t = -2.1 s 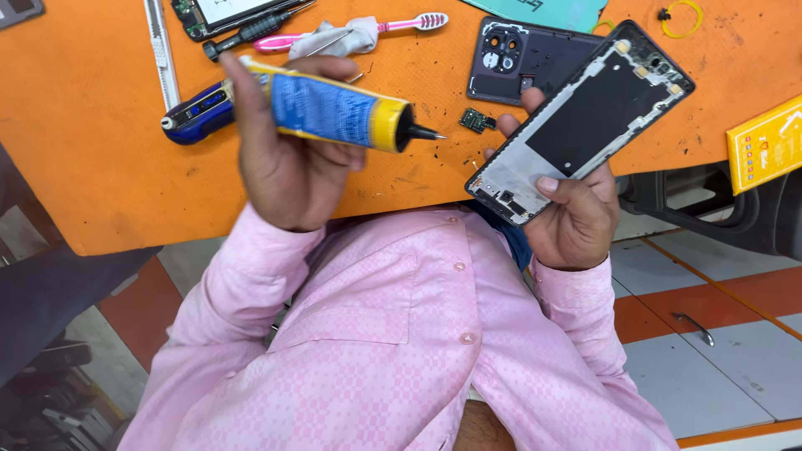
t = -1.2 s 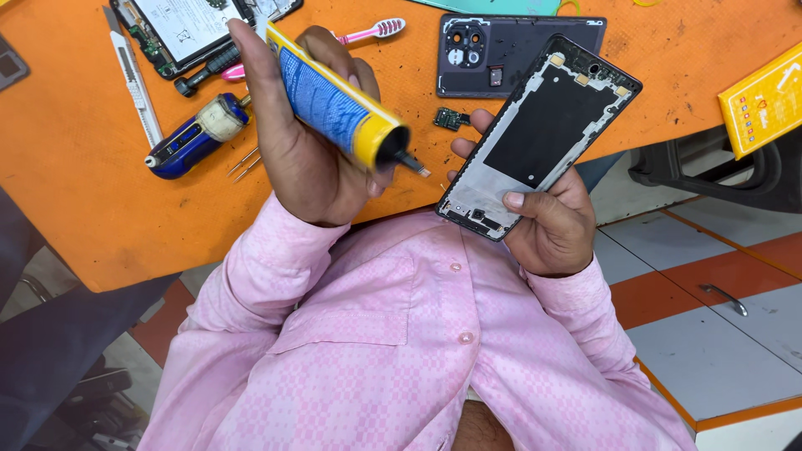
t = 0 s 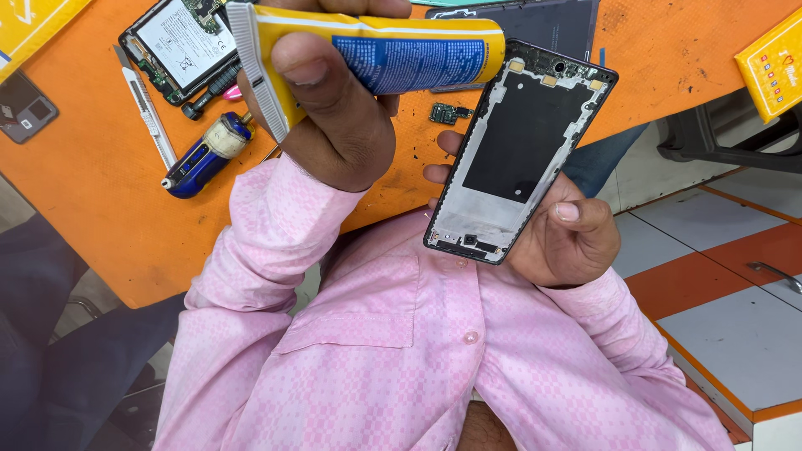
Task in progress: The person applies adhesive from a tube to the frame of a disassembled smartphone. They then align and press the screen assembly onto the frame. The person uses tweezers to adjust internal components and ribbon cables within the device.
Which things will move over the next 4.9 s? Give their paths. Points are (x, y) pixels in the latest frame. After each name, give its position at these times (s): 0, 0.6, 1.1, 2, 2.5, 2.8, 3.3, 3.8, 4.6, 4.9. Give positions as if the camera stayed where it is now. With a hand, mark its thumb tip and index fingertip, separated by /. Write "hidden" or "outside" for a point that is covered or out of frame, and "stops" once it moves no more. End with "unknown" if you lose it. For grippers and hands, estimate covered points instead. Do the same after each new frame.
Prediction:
yellow and blue adhesive tube: (382, 58) (389, 65) (397, 87) (402, 82) (400, 101) (404, 105) (398, 119) (399, 121) (405, 136) (408, 146)
black and silver smartphone frame: (520, 153) (519, 154) (523, 155) (521, 160) (522, 161) (524, 161) (526, 161) (528, 160) (535, 156) (541, 153)
left hand: (311, 79)/(386, 28) (318, 98)/(381, 24) (349, 115)/(386, 38) (361, 109)/(386, 34) (372, 130)/(382, 51) (374, 128)/(382, 55) (377, 128)/(381, 73) (379, 116)/(383, 78) (393, 121)/(390, 104) (390, 137)/(394, 109)
right hand: (562, 213)/(477, 124) (563, 219)/(473, 129) (566, 219)/(479, 126) (563, 226)/(477, 131) (566, 226)/(476, 132) (570, 227)/(478, 132) (570, 227)/(477, 135) (572, 225)/(479, 134) (578, 224)/(485, 137) (586, 223)/(497, 136)

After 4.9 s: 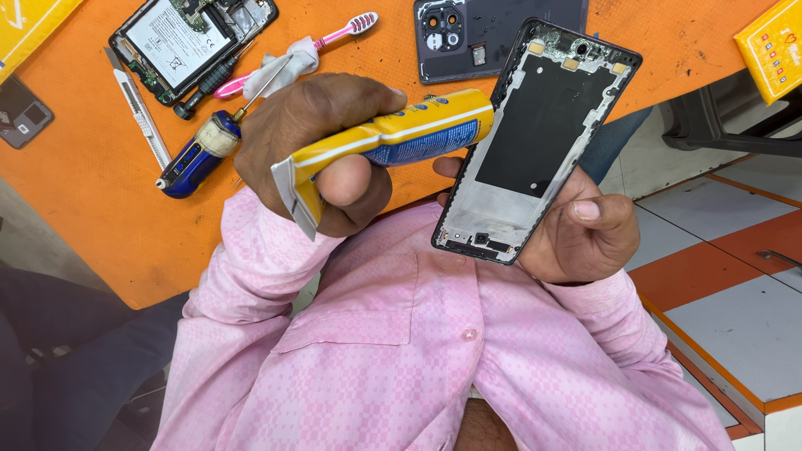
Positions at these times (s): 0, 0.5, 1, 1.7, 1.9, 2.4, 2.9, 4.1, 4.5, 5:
yellow and blue adhesive tube: (399, 138) (403, 152) (407, 167) (406, 183) (404, 194) (410, 208) (398, 219) (421, 98) (449, 120) (472, 126)
black and silver smartphone frame: (536, 142) (545, 138) (554, 133) (563, 127) (569, 124) (593, 112) (600, 113) (524, 160) (523, 158) (516, 160)
left hand: (380, 129)/(382, 101) (404, 152)/(382, 122) (392, 204)/(386, 137) (400, 228)/(390, 155) (398, 241)/(388, 166) (412, 262)/(397, 181) (374, 244)/(391, 189) (402, 145)/(386, 71) (440, 168)/(416, 89) (462, 188)/(442, 96)
right hand: (583, 211)/(492, 126) (595, 204)/(520, 139) (602, 206)/(514, 127) (609, 193)/(527, 102) (613, 195)/(532, 97) (637, 186)/(567, 77) (634, 183)/(571, 66) (556, 228)/(472, 136) (556, 230)/(479, 154) (549, 231)/(480, 162)

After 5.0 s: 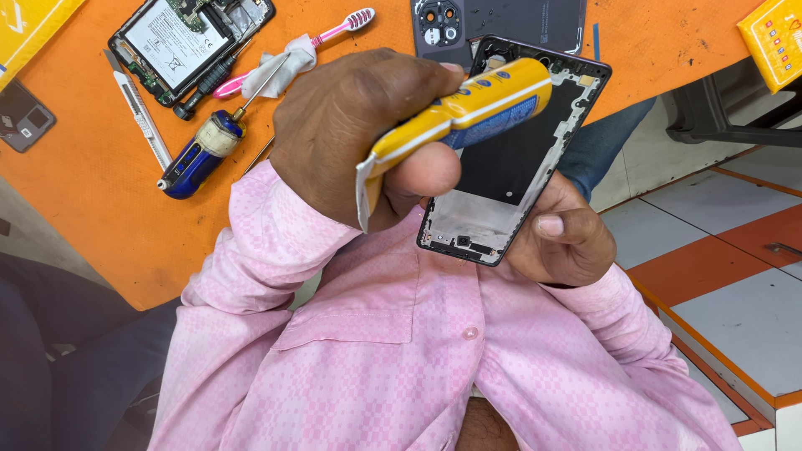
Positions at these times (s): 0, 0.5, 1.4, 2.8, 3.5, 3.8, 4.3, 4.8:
yellow and blue adhesive tube: (461, 115) (487, 122) (491, 127) (490, 187) (497, 214) (498, 219) (496, 232) (494, 243)
black and silver smartphone frame: (513, 152) (505, 153) (499, 157) (520, 136) (537, 125) (548, 119) (568, 103) (578, 94)
left hand: (453, 179)/(429, 85) (480, 186)/(456, 92) (473, 191)/(457, 94) (504, 216)/(481, 151) (513, 286)/(493, 192) (515, 291)/(485, 195) (514, 300)/(491, 210) (513, 306)/(489, 221)
right hand: (548, 224)/(477, 155) (544, 223)/(475, 161) (534, 224)/(473, 156) (625, 172)/(493, 166) (651, 156)/(481, 107) (665, 155)/(487, 119) (694, 150)/(511, 87) (709, 142)/(523, 72)

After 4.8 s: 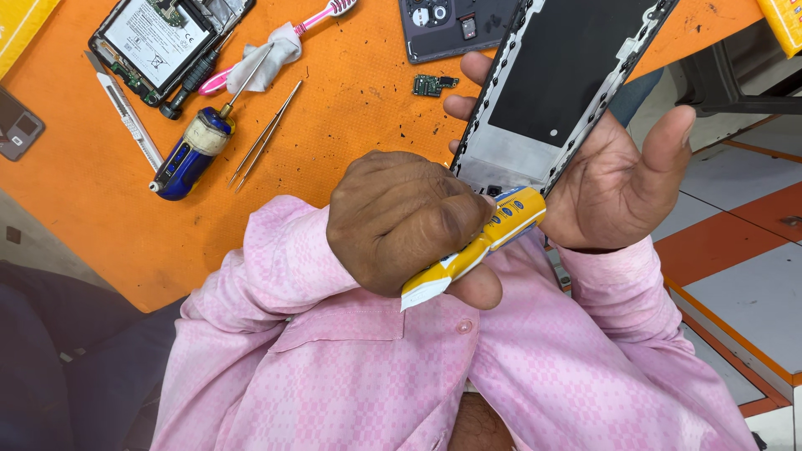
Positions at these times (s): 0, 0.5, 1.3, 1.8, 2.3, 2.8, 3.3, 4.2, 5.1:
yellow and blue adhesive tube: (481, 242) (457, 213) (426, 206) (471, 233) (476, 230) (474, 230) (470, 226) (463, 220) (453, 213)
black and silver smartphone frame: (568, 78) (581, 66) (683, 60) (695, 58) (687, 62) (686, 63) (687, 64) (683, 67) (680, 66)
left hand: (504, 306)/(473, 219) (433, 212)/(460, 175) (467, 226)/(448, 165) (502, 248)/(496, 198) (512, 238)/(501, 193) (511, 236)/(499, 190) (508, 238)/(491, 188) (501, 224)/(485, 179) (490, 216)/(467, 177)
right hand: (709, 125)/(512, 56) (731, 106)/(548, 40) (608, 115)/(673, 9) (612, 120)/(699, 25) (605, 121)/(701, 40) (603, 120)/(698, 44) (601, 124)/(701, 34) (594, 119)/(689, 31) (593, 120)/(687, 24)

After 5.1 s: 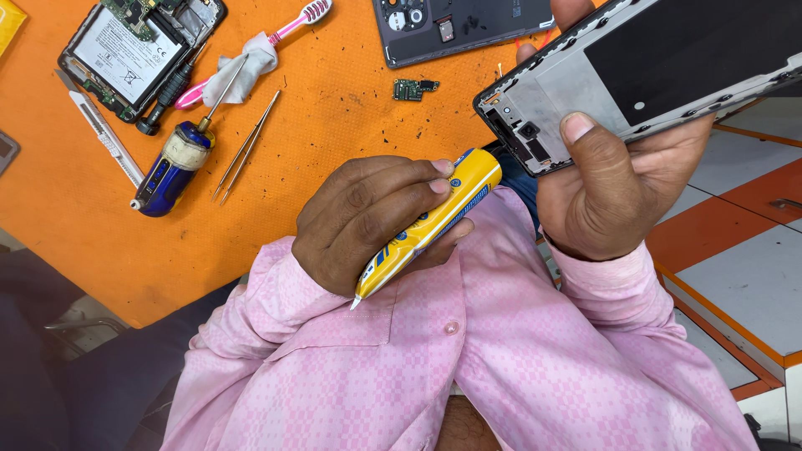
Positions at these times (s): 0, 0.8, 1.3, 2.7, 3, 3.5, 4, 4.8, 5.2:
yellow and blue adhesive tube: (430, 220) (419, 213) (414, 210) (399, 200) (399, 198) (385, 186) (405, 211) (380, 204) (266, 141)
black and silver smartphone frame: (652, 61) (650, 61) (649, 61) (646, 64) (645, 64) (650, 61) (648, 63) (653, 60) (677, 61)
left hand: (468, 221)/(439, 185) (450, 218)/(421, 181) (449, 213)/(420, 179) (433, 197)/(400, 164) (433, 197)/(397, 166) (425, 186)/(385, 146) (440, 227)/(409, 185) (426, 222)/(395, 176) (236, 152)/(240, 114)
right hand: (567, 120)/(657, 18) (566, 122)/(653, 18) (567, 120)/(654, 18) (565, 117)/(649, 17) (562, 118)/(644, 17) (567, 119)/(644, 17) (567, 120)/(646, 17) (571, 120)/(649, 17) (608, 114)/(700, 24)

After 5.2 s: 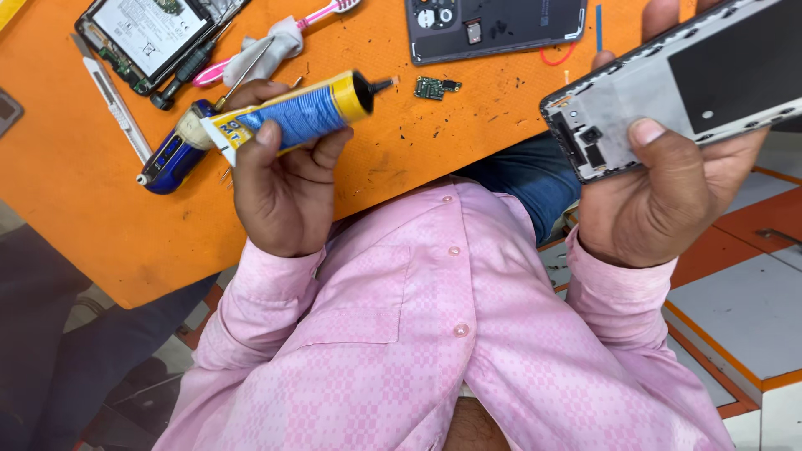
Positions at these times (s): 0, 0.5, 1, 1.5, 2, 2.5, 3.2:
yellow and blue adhesive tube: (296, 118) (287, 114) (343, 106) stops
black and silver smartphone frame: (708, 81) (715, 74) (707, 77) (680, 67) (648, 88) (642, 82) (654, 74)
left hand: (266, 126)/(271, 88) (254, 138)/(243, 101) (342, 141)/(314, 143) (366, 158)/(357, 132) (455, 213)/(507, 204) (475, 232)/(524, 208) (291, 162)/(294, 135)
right hand: (635, 127)/(732, 48) (646, 129)/(752, 40) (636, 132)/(749, 32) (618, 136)/(693, 22) (591, 151)/(646, 16) (584, 150)/(639, 13) (605, 149)/(658, 12)

